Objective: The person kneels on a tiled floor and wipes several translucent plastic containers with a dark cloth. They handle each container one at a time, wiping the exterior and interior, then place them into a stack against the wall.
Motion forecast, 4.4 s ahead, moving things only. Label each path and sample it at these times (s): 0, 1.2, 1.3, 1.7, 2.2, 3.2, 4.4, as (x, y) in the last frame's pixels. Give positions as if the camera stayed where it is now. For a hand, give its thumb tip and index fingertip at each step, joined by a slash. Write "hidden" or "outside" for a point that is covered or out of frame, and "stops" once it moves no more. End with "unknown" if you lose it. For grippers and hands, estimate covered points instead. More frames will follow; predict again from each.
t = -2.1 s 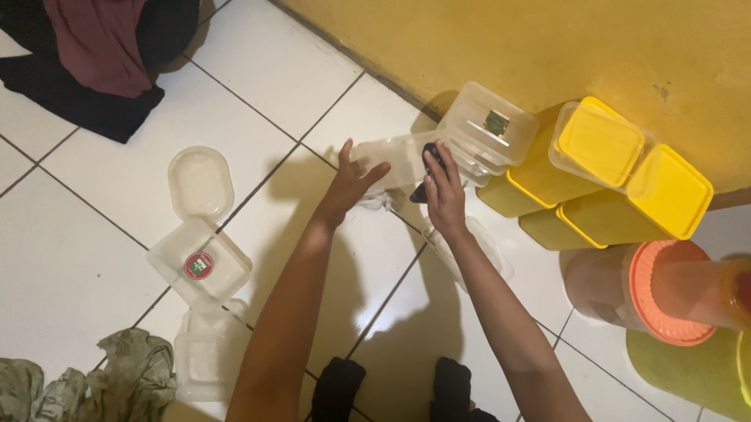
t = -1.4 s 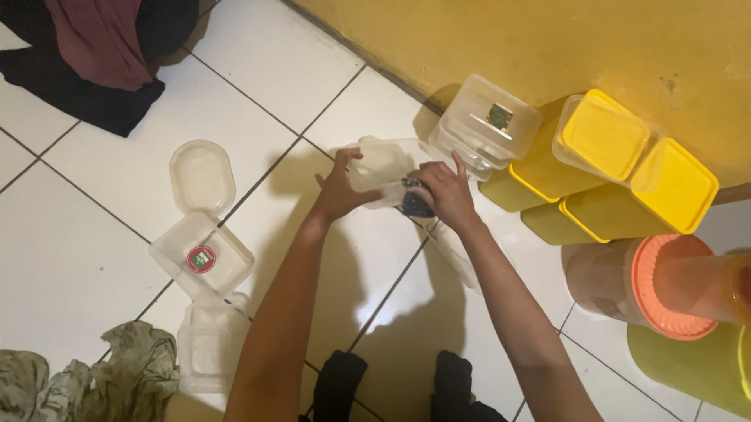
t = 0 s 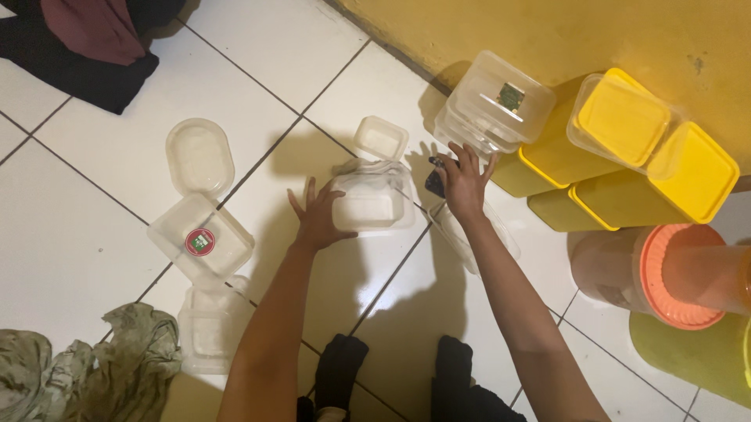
clear rectangular plastic lid: (625, 123) (625, 123) (625, 123) (625, 123) (630, 127) (420, 142) (382, 197)
left hand: (356, 237)/(343, 195) (409, 221)/(397, 143) (418, 220)/(412, 140) (459, 215)/(463, 132) (471, 215)/(477, 133) (447, 166)/(382, 110) (380, 240)/(393, 183)
right hand: (438, 171)/(441, 159) (444, 175)/(456, 143) (458, 171)/(469, 139) (539, 151)/(570, 115) (586, 147)/(579, 123) (443, 155)/(436, 128) (402, 240)/(398, 175)

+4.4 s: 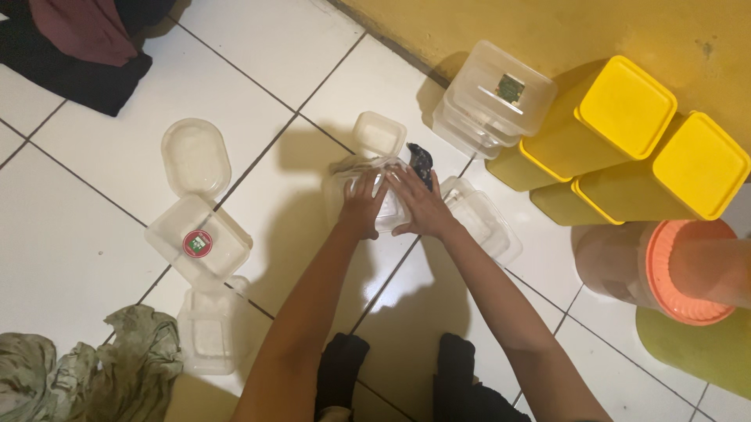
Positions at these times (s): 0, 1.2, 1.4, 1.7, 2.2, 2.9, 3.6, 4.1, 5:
left hand: (373, 238)/(385, 180) (359, 241)/(366, 176) (359, 241)/(366, 176) (358, 242)/(365, 178) (361, 242)/(368, 181) (357, 243)/(368, 181) (344, 221)/(368, 185) (367, 250)/(364, 181) (370, 220)/(347, 175)
right hand: (395, 238)/(390, 173) (391, 241)/(377, 181) (391, 241)/(376, 181) (390, 241)/(373, 181) (386, 241)/(376, 182) (374, 238)/(375, 184) (369, 199)/(380, 154) (368, 206)/(377, 165) (369, 199)/(380, 163)

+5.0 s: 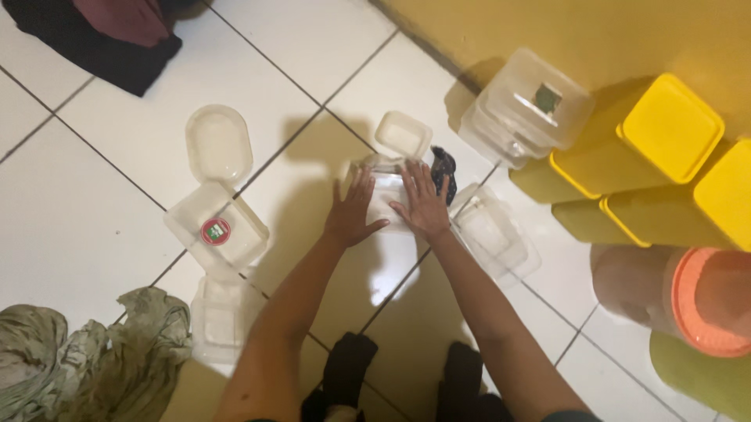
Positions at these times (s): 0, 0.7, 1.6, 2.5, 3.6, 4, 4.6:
clear rectangular plastic container: (385, 202) (385, 205) (397, 205) (385, 202) (456, 134) (522, 104) (527, 91)
clear rectangular plastic lid: (386, 196) (387, 199) (398, 199) (387, 197) (458, 125) (527, 93) (535, 81)
left hand: (389, 224)/(370, 177) (362, 245)/(382, 185) (395, 228)/(375, 166) (369, 240)/(384, 184) (417, 160)/(464, 99) (474, 120)/(542, 63) (493, 95)/(528, 68)
right hand: (390, 202)/(405, 167) (400, 248)/(389, 187) (410, 182)/(422, 152) (395, 234)/(389, 179) (465, 181)/(461, 114) (529, 148)/(540, 75) (534, 130)/(550, 76)

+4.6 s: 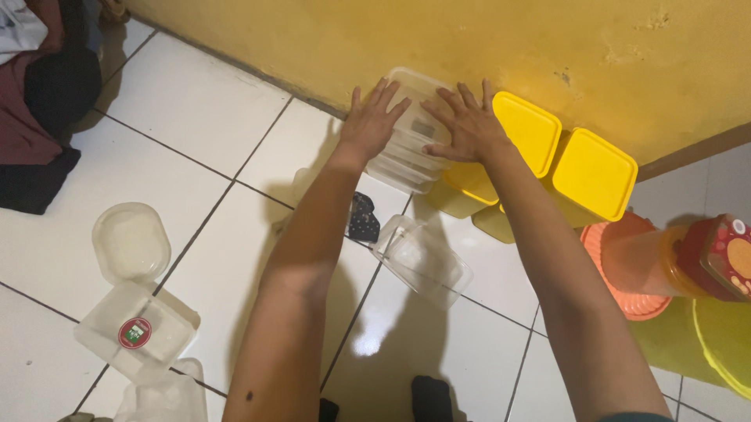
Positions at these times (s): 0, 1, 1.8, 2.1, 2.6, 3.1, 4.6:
clear rectangular plastic container: (417, 117) (436, 100) stops
clear rectangular plastic lid: (420, 108) (437, 92) stops
clear container with red sticker: (135, 332) (135, 332) (135, 332) (139, 317) (217, 267) (268, 232) (274, 232)
left hand: (386, 129)/(407, 99) (364, 162)/(326, 92) (157, 302)/(73, 294) (170, 307)/(102, 313) (236, 271)/(188, 262) (296, 253)/(260, 226) (253, 223)/(239, 216)
right hand: (425, 152)/(425, 103) (371, 149)/(379, 83) (171, 317)/(133, 273) (179, 336)/(145, 297) (241, 297)/(214, 263) (295, 249)/(283, 218) (293, 277)/(275, 237)

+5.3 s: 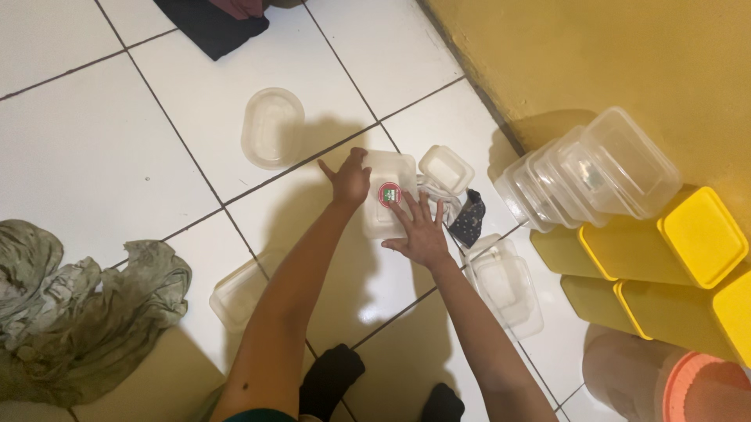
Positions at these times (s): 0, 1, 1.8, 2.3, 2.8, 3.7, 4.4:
clear container with red sticker: (390, 195) (385, 202) (382, 210) (382, 213) (393, 210) (405, 207) (405, 206)
left hand: (368, 171)/(363, 155) (366, 168)/(364, 157) (370, 177)/(368, 166) (383, 185)/(372, 156) (377, 219)/(374, 203) (375, 226)/(378, 205) (382, 238)/(381, 202)
right hand: (383, 246)/(391, 200) (388, 233)/(402, 193) (412, 194)/(396, 145) (394, 208)/(393, 150) (408, 205)/(416, 153) (380, 257)/(393, 213) (379, 255)/(395, 213)

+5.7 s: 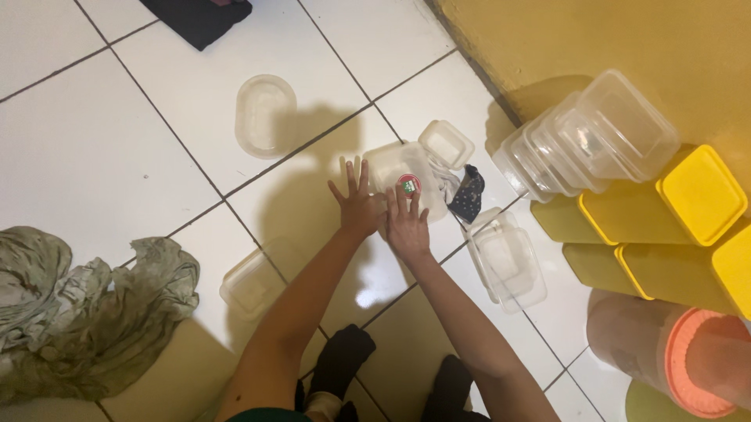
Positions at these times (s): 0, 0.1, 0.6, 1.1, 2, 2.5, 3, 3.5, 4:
dark patterned cloth: (467, 195) (467, 195) (467, 195) (467, 195) (468, 186) (531, 146) (516, 179) (517, 187) (531, 192)
clear container with red sticker: (405, 184) (404, 182) (391, 164) (407, 183) (429, 197) (473, 170) (511, 176) (500, 206) (496, 212)
left hand: (387, 212)/(384, 201) (388, 213)/(383, 196) (377, 176)/(368, 161) (395, 171)/(401, 167) (418, 176)/(420, 175) (457, 138)/(465, 129) (492, 139)/(503, 132) (475, 182)/(485, 178) (489, 192)/(499, 187)
right hand: (387, 219)/(391, 187) (391, 216)/(392, 185) (408, 209)/(390, 176) (418, 203)/(419, 174) (459, 187)/(472, 177) (518, 169)/(530, 140) (481, 199)/(506, 159) (493, 204)/(510, 175) (506, 200)/(539, 174)

